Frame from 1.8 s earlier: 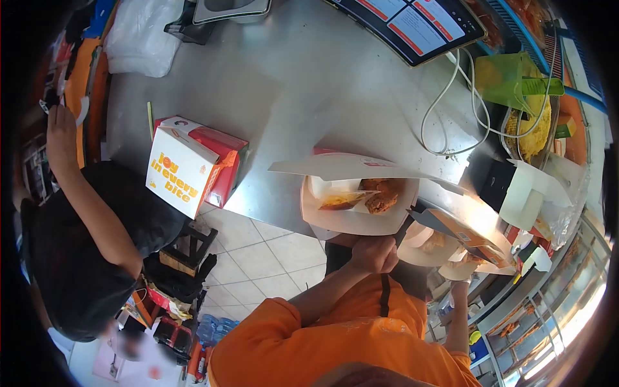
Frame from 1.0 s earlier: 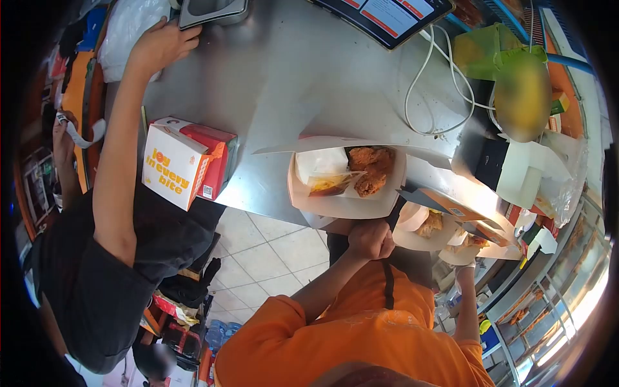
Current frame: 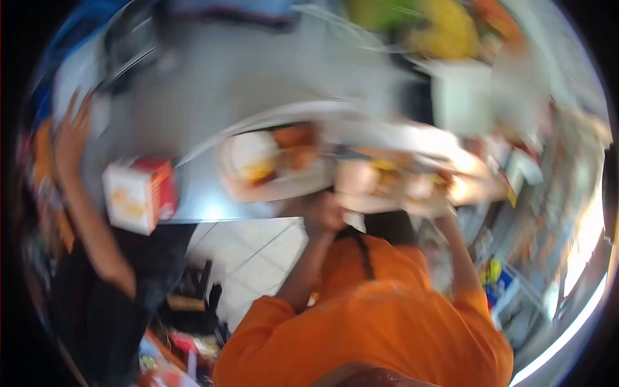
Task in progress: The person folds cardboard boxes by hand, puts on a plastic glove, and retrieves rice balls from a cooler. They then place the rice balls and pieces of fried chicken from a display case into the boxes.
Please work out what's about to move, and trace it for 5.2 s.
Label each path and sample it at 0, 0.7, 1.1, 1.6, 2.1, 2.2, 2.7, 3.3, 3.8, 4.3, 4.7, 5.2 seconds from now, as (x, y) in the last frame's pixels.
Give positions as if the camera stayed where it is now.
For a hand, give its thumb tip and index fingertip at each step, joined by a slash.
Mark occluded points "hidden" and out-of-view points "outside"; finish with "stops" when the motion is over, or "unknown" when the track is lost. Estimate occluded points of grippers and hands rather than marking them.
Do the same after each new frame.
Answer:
green and yellow cardboard box: hidden (497, 139) (497, 139) (497, 139) (474, 128) (483, 139) (539, 104) (523, 91) stops
red and white cardboard box: hidden (517, 172) (517, 172) (517, 172) (517, 172) (517, 172) (519, 176) (521, 195) (504, 196) (496, 190) (507, 195) (507, 195)
red and white cardboard box: hidden (529, 141) (529, 141) (529, 141) (529, 141) (529, 141) (529, 141) (524, 136) (512, 180) (485, 200) (490, 197) (490, 197)
paper-wrapped rice ball: hidden (525, 184) (499, 150) (537, 208) (521, 176) (509, 168) (520, 179) (524, 195) (507, 190) (487, 185) stops
left hand: (339, 203)/(334, 208) (462, 248)/(460, 250) (486, 151)/(490, 134) (523, 207)/(532, 194) (479, 139)/(468, 138) (492, 149)/(485, 148) (565, 133)/(560, 127) (521, 126)/(515, 122) (493, 180)/(485, 181) (458, 208)/(450, 202) (426, 212)/(419, 208) (487, 247)/(484, 241)
right hand: (430, 212)/(427, 204) (419, 243)/(421, 238) (432, 262)/(430, 260) (521, 219)/(517, 210) (521, 171)/(515, 165) (509, 163)/(507, 155) (526, 184)/(524, 182) (523, 205)/(524, 201) (508, 196)/(507, 194) (498, 194)/(497, 187) (507, 222)/(505, 218) (500, 281)/(498, 279)

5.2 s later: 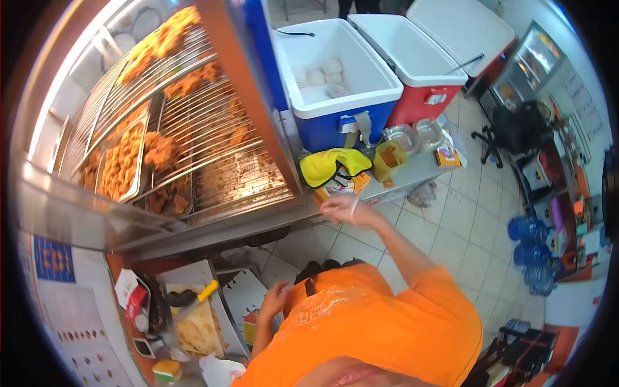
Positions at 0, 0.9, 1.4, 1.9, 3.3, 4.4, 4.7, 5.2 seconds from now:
paper-wrapped rice ball: hidden hidden (321, 77) (268, 279) (190, 289) (204, 297) (207, 305) (224, 327)
left hand: (289, 289)/(286, 284) (350, 207)/(344, 206) (328, 210)/(323, 205) (231, 298)/(248, 266) (166, 297)/(174, 286) (180, 304)/(186, 295) (184, 314)/(191, 301) (201, 334)/(214, 323)
right hand: (325, 212)/(324, 213) (322, 97)/(318, 92) (328, 87)/(318, 84) (273, 294)/(233, 260) (117, 162)/(118, 159) (123, 147)/(126, 142) (108, 143)/(112, 141) (132, 140)/(130, 147)

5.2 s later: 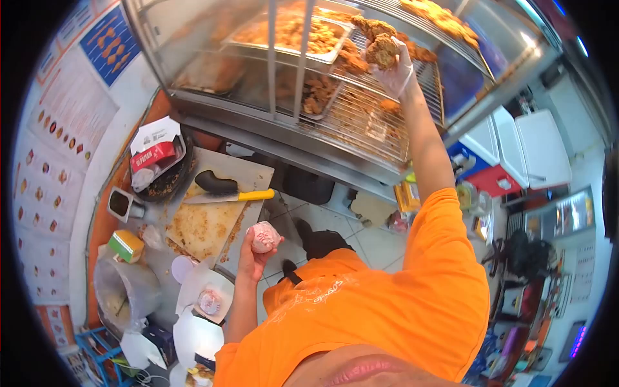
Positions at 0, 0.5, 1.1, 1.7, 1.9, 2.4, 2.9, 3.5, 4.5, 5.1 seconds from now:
paper-wrapped rice ball: (264, 237) (310, 242) (223, 347) (203, 346) stops
fried chicken drumstick: (372, 28) (419, 104) (289, 241) (210, 294) stops
round fried chicken piece: (383, 51) (419, 135) (311, 250) (211, 277) (195, 306) (202, 335) (208, 328) stops
black stone pestle: (216, 183) (216, 183) (216, 183) (216, 183) (216, 183) (216, 183) (216, 183) (211, 184) (207, 280) (211, 281)
left hand: (249, 227)/(266, 225) (302, 235)/(310, 231) (218, 349)/(215, 352) (205, 350)/(197, 348) (210, 352)/(204, 350) (210, 363)/(218, 368) (219, 353)/(226, 347) (221, 336)/(235, 338) (225, 312)/(236, 307) (220, 312)/(233, 307)
right hand: (395, 40)/(376, 38) (442, 131)/(421, 114) (305, 250)/(289, 244) (202, 302)/(202, 279) (177, 306)/(179, 319) (189, 348)/(192, 342) (208, 330)/(204, 325) (205, 196)/(198, 178) (205, 307)/(188, 287) (210, 306)/(199, 287)

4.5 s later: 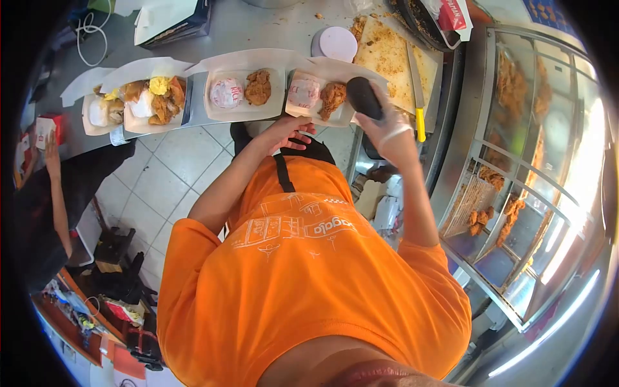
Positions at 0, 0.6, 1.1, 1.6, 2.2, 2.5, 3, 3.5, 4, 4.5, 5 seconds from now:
black stone pestle: (365, 98) (338, 89) (347, 81) (344, 85) (341, 88) (329, 90) (334, 92) (277, 92) (260, 95) (262, 90) (255, 94)
left hand: (309, 117)/(311, 127) (302, 109)/(311, 123) (305, 109)/(315, 120) (305, 110)/(314, 121) (303, 97)/(317, 124) (300, 101)/(317, 127) (302, 102)/(317, 129) (200, 112)/(207, 130) (208, 100)/(212, 129) (204, 91)/(212, 123) (207, 90)/(211, 122)
right hand: (358, 115)/(372, 83) (329, 104)/(343, 81) (339, 95)/(351, 73) (335, 97)/(349, 72) (336, 103)/(346, 82) (324, 99)/(339, 86) (336, 95)/(342, 85) (277, 109)/(276, 71) (247, 119)/(259, 83) (246, 105)/(256, 79) (250, 113)/(263, 82)

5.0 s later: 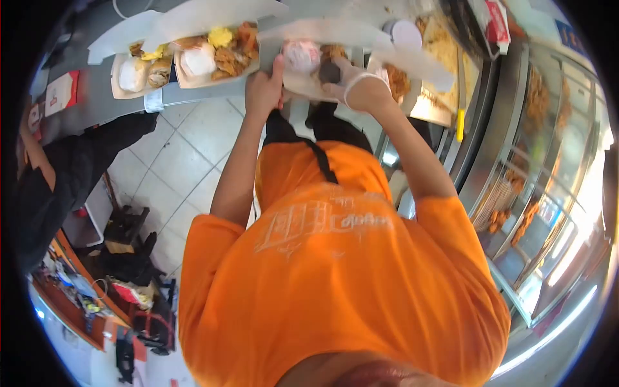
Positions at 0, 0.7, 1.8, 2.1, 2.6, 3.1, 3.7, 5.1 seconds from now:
black stone pestle: (331, 73) (414, 75) (457, 67) stops
small filled meal box with rice and egg: (141, 73) (141, 73) (141, 73) (141, 73) (141, 73) (141, 73) (141, 73) (84, 82)
large filled meal box with rice, egg and chicken: (217, 53) (217, 53) (217, 53) (217, 53) (217, 53) (217, 53) (217, 53) (129, 61)
left hand: (282, 59)/(280, 94) (280, 58)/(281, 92) (278, 55)/(285, 86) (279, 52)/(285, 86) (280, 54)/(282, 90) (281, 54)/(279, 90) (274, 55)/(280, 89) (81, 101)/(100, 96)
right hand: (331, 90)/(343, 62) (413, 95)/(421, 69) (454, 79)/(470, 68) (448, 102)/(452, 94) (405, 92)/(395, 77) (417, 91)/(415, 78) (404, 91)/(406, 81) (156, 69)/(168, 51)

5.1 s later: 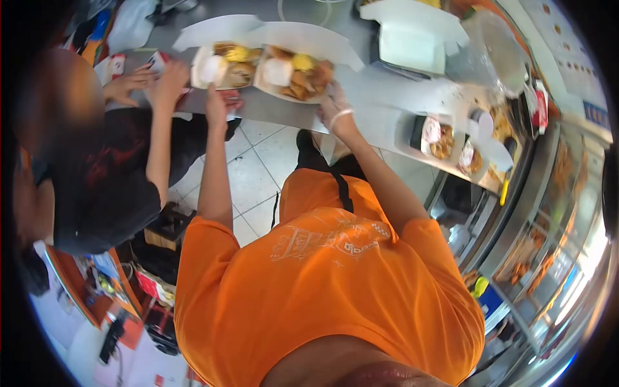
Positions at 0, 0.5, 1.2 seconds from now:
red and white cardboard box: (476, 158) (476, 158) (464, 148)
red and white cardboard box: (437, 137) (437, 137) (403, 110)
paper-wrapped rice ball: (467, 155) (467, 155) (448, 143)
paper-wrapped rice ball: (432, 131) (432, 131) (392, 104)
fried chicken drumstick: (476, 162) (476, 162) (465, 150)
round fried chicken piece: (443, 143) (443, 143) (413, 123)
left hand: (212, 83)/(232, 89) (332, 135)/(332, 149) (372, 109)/(352, 116)
right hand: (323, 97)/(329, 84) (443, 177)/(441, 169) (475, 159)/(476, 145)

